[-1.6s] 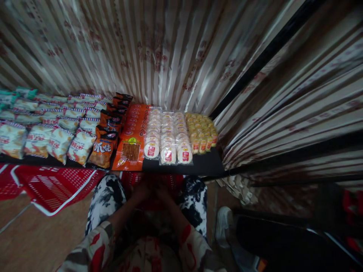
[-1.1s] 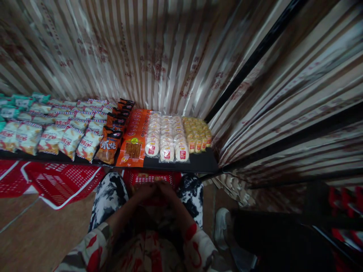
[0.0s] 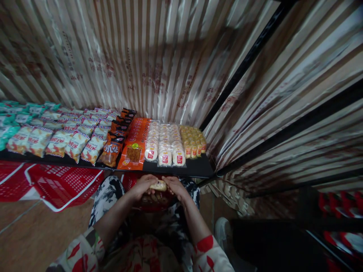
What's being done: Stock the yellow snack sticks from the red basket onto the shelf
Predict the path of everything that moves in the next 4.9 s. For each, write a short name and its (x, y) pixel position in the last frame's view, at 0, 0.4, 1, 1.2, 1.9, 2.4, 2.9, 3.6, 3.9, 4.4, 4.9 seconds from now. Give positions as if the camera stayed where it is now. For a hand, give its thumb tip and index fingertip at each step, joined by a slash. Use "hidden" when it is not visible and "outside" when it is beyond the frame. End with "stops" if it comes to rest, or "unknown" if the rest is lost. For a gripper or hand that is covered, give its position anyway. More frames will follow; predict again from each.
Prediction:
yellow wrapped snack stick: (158, 185) (162, 181) (172, 175) (175, 173) (187, 173) (197, 167) (207, 159) (205, 152) stops
left hand: (159, 179)/(158, 182) (161, 173)/(162, 174) (169, 179)/(171, 168) (174, 178)/(176, 168) (185, 174)/(193, 170) (197, 168)/(200, 158) (203, 162)/(204, 155) (200, 164)/(201, 157) stops
right hand: (161, 176)/(166, 185) (168, 173)/(170, 183) (184, 172)/(182, 173) (188, 171)/(186, 170) (196, 177)/(194, 167) (200, 172)/(202, 166) (208, 161)/(212, 158) (207, 153)/(207, 152) stops

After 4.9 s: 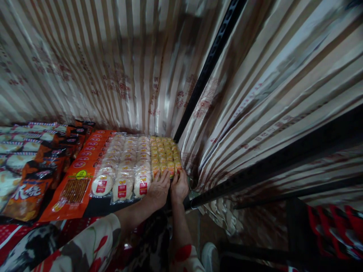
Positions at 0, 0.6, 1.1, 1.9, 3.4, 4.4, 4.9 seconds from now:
yellow wrapped snack stick: (178, 167) (177, 167) (177, 167) (178, 168) (172, 175) stops
left hand: (169, 190)/(171, 178) (170, 189)/(173, 177) (170, 189)/(174, 176) (168, 187)/(174, 175) (161, 147)/(161, 141) stops
right hand: (177, 174)/(178, 168) (178, 175)/(177, 169) (179, 175)/(177, 170) (181, 176)/(179, 169) (163, 144)/(164, 138) stops

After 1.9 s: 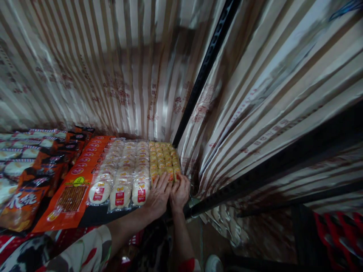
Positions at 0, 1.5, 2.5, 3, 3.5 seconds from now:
yellow wrapped snack stick: (178, 174) (171, 181) stops
left hand: (167, 194)/(173, 181) (160, 152)/(160, 146) (159, 152)/(159, 147) (161, 154)/(162, 148) (162, 160)/(162, 154)
right hand: (180, 182)/(178, 175) (162, 149)/(163, 143) (162, 149)/(163, 144) (164, 148)/(165, 144) (163, 154)/(165, 148)

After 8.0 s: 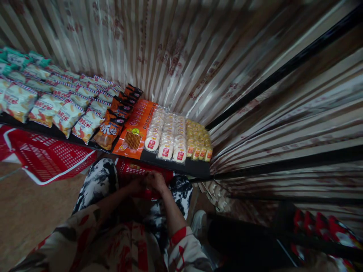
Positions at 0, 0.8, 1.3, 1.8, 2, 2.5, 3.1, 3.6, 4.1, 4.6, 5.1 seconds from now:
yellow wrapped snack stick: hidden (155, 181) (166, 179) (183, 174) (189, 173) (192, 173) (194, 170) (196, 164) (193, 155) (192, 153) (193, 156)
left hand: (148, 187)/(150, 182) (154, 187)/(155, 183) (165, 181)/(163, 176) (182, 179)/(183, 173) (187, 180)/(191, 174) (190, 182)/(198, 178) (190, 185)/(198, 179) (191, 180)/(197, 172) (192, 174)/(197, 165) (191, 174)/(195, 167) (190, 172)/(193, 167)
right hand: (151, 177)/(148, 178) (163, 178)/(161, 179) (175, 179)/(174, 179) (196, 174)/(193, 174) (200, 172)/(196, 171) (205, 171)/(196, 170) (198, 171)/(198, 166) (201, 165)/(201, 162) (197, 156)/(197, 154) (197, 156)/(197, 153) (203, 161)/(203, 156)

